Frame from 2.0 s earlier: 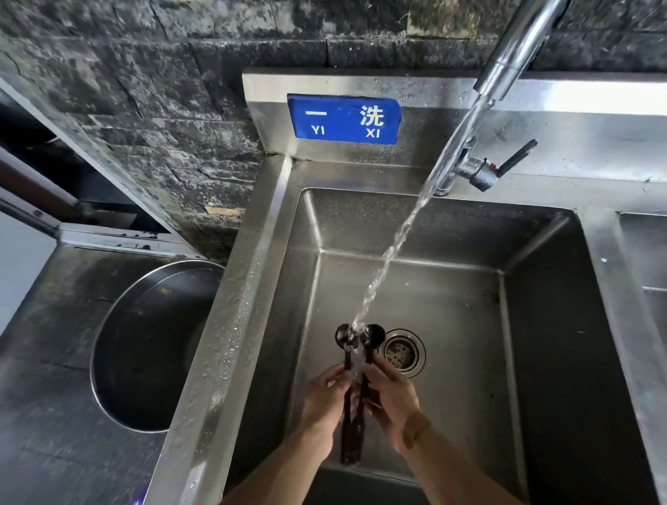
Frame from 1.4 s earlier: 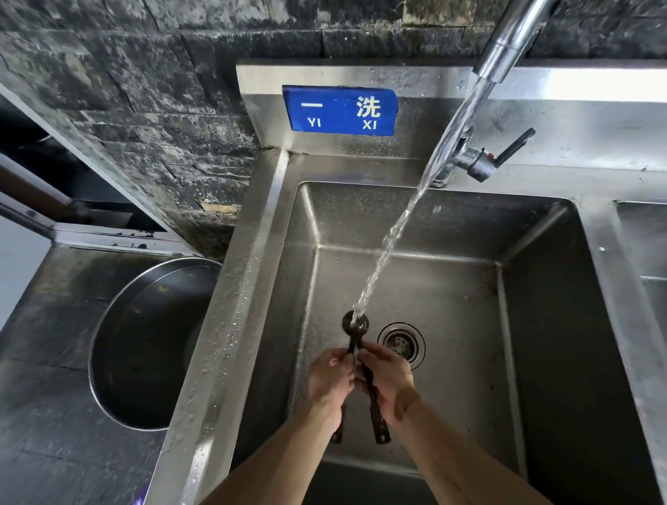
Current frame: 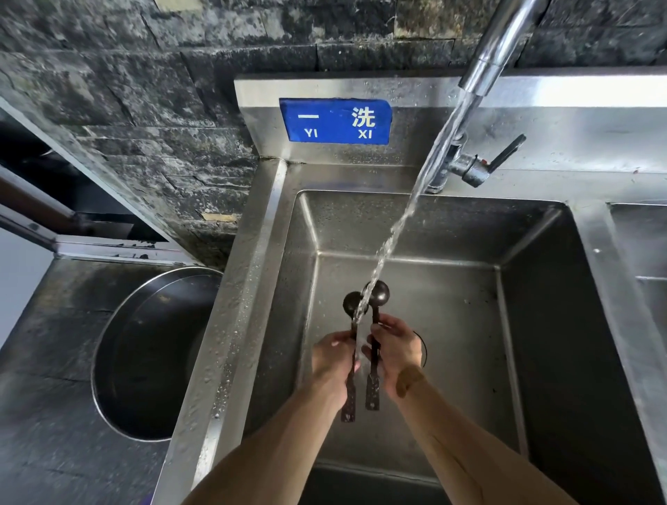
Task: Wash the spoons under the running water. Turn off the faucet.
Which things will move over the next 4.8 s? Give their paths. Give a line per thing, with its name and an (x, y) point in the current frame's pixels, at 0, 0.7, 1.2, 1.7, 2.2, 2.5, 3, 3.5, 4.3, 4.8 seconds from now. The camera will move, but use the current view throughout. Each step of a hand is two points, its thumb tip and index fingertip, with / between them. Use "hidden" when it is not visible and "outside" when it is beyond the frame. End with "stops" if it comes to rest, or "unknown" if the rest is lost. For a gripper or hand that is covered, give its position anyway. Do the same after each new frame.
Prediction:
dark brown long-handled spoon: (351, 354) (336, 334) (364, 251) (354, 341) (355, 402) (382, 400) (439, 386) (499, 345) (557, 285) (542, 276)
dark brown long-handled spoon: (375, 344) (357, 325) (380, 238) (390, 333) (375, 402) (394, 407) (443, 392) (504, 353) (561, 290) (547, 282)
chrome faucet lever handle: (505, 154) (505, 154) (505, 154) (505, 154) (505, 154) (505, 154) (505, 154) (505, 154) (503, 150) (498, 142)
left hand: (350, 351)/(359, 339) (334, 331)/(337, 322) (360, 253)/(365, 243) (353, 335)/(357, 327) (353, 391)/(360, 382) (375, 388)/(385, 382) (442, 369)/(444, 371) (483, 305)/(478, 301) (513, 146)/(495, 154) (505, 138)/(487, 152)
right hand: (374, 333)/(373, 321) (355, 317)/(355, 305) (383, 231)/(384, 218) (391, 321)/(390, 309) (374, 391)/(371, 367) (382, 389)/(382, 376) (432, 365)/(434, 357) (495, 325)/(496, 319) (553, 265)/(552, 259) (540, 261)/(538, 256)

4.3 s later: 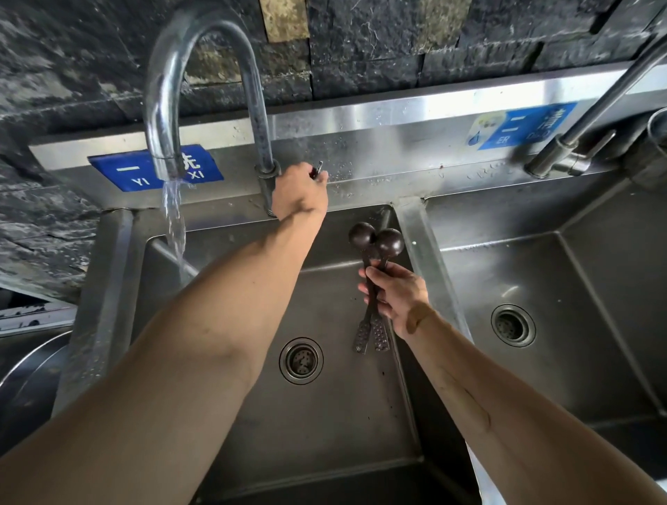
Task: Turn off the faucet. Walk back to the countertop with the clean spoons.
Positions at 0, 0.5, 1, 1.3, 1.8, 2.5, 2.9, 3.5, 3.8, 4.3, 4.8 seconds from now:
dark brown long-handled spoon: (372, 286) (360, 281) (364, 285) (377, 288) (396, 291) (423, 295) (376, 359) outside outside hidden hidden
dark brown long-handled spoon: (375, 291) (365, 285) (369, 289) (382, 294) (401, 296) (432, 307) (431, 385) outside outside hidden hidden
chrome faucet lever handle: (316, 175) (308, 169) (303, 166) (306, 167) (308, 178) (308, 178) (308, 178) (308, 178) (308, 178) hidden hidden
left hand: (320, 171)/(312, 178) (310, 166)/(304, 178) (308, 160)/(306, 171) (312, 164)/(309, 174) (362, 213)/(353, 216) (431, 288)/(419, 247) (386, 343)/(403, 324) outside outside unknown
right hand: (366, 271)/(365, 265) (356, 269)/(356, 264) (360, 272)/(360, 267) (372, 274)/(374, 267) (391, 272)/(390, 264) (417, 270)/(416, 262) (432, 331)/(415, 323) outside outside unknown

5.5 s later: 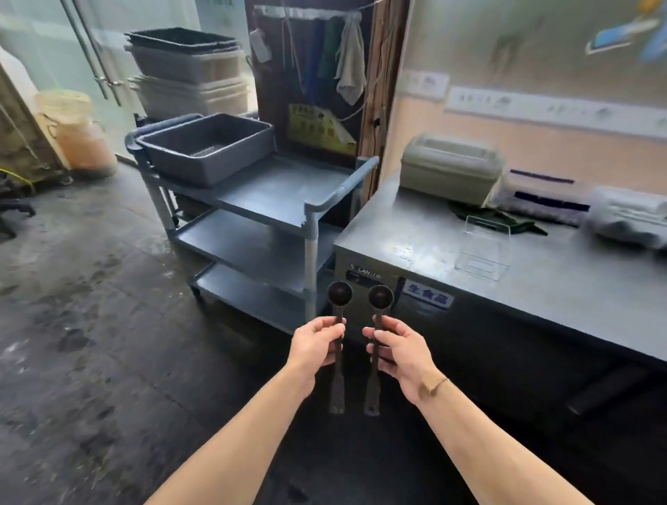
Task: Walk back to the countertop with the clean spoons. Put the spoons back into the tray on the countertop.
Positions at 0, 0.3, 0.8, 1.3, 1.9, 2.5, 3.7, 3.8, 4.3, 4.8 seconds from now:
dark brown long-handled spoon: (339, 347) (384, 319) (447, 295) (496, 259) (488, 234) (481, 227) (479, 246) (477, 248) stops
dark brown long-handled spoon: (375, 349) (419, 332) (479, 307) (531, 266) (518, 239) (502, 226) (489, 252) (489, 254) stops
left hand: (344, 326)/(347, 321) (388, 301)/(393, 298) (456, 277)/(458, 275) (499, 246)/(502, 244) (489, 228)/(495, 223) (481, 222)/(484, 221) (480, 241)/(482, 241) (478, 244)/(480, 243) (475, 248)/(475, 249) (475, 249)/(474, 247)
right hand: (378, 332)/(374, 319) (423, 318)/(423, 304) (486, 294)/(487, 281) (534, 256)/(535, 246) (519, 236)/(521, 225) (502, 224)/(503, 217) (495, 247)/(490, 245) (493, 249)/(489, 247) (492, 251)/(492, 250) (490, 251)/(492, 253)

